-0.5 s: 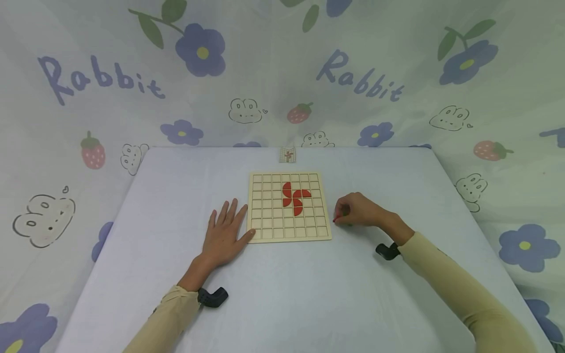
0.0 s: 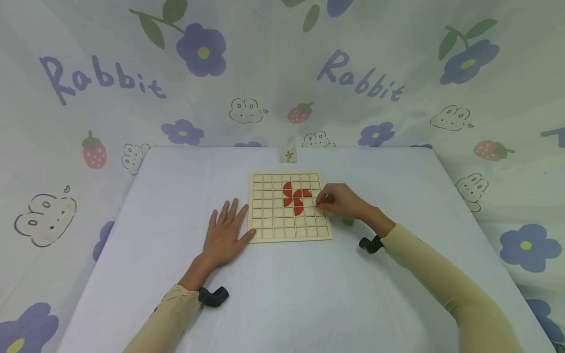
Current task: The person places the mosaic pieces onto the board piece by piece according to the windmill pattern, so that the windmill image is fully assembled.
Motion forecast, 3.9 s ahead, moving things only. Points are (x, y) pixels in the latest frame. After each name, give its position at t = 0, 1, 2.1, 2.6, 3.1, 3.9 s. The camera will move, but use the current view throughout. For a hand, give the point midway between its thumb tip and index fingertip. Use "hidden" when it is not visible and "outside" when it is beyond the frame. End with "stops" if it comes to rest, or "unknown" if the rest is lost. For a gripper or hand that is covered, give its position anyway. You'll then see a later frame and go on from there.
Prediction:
red quarter-circle mosaic piece: (318, 206) (279, 197) (277, 201) stops
right hand: (313, 207) (274, 197) (274, 205) (295, 205) (328, 205) (335, 215)

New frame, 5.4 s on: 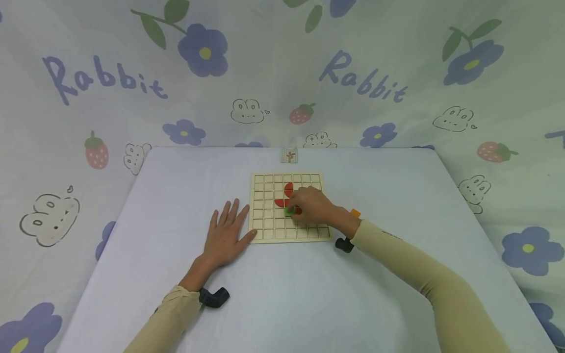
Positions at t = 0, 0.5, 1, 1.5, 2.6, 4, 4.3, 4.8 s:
orange square mosaic piece: (355, 213) (355, 213) (355, 213) hidden (350, 211) (291, 221) stops
right hand: (285, 216) (285, 214) (289, 213) (320, 209) (346, 214) (286, 224) (285, 226) (287, 228)

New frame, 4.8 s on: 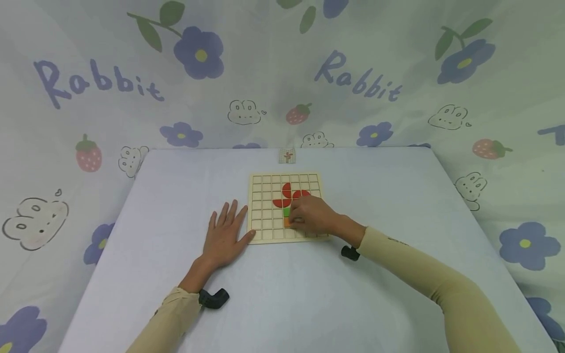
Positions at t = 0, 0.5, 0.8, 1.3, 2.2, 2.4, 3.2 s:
green square mosaic piece: hidden hidden hidden (349, 219) (346, 230) (344, 228) (291, 232)
right hand: (285, 228) (302, 222) (322, 220) (340, 226) (341, 235) (339, 232) (287, 235)

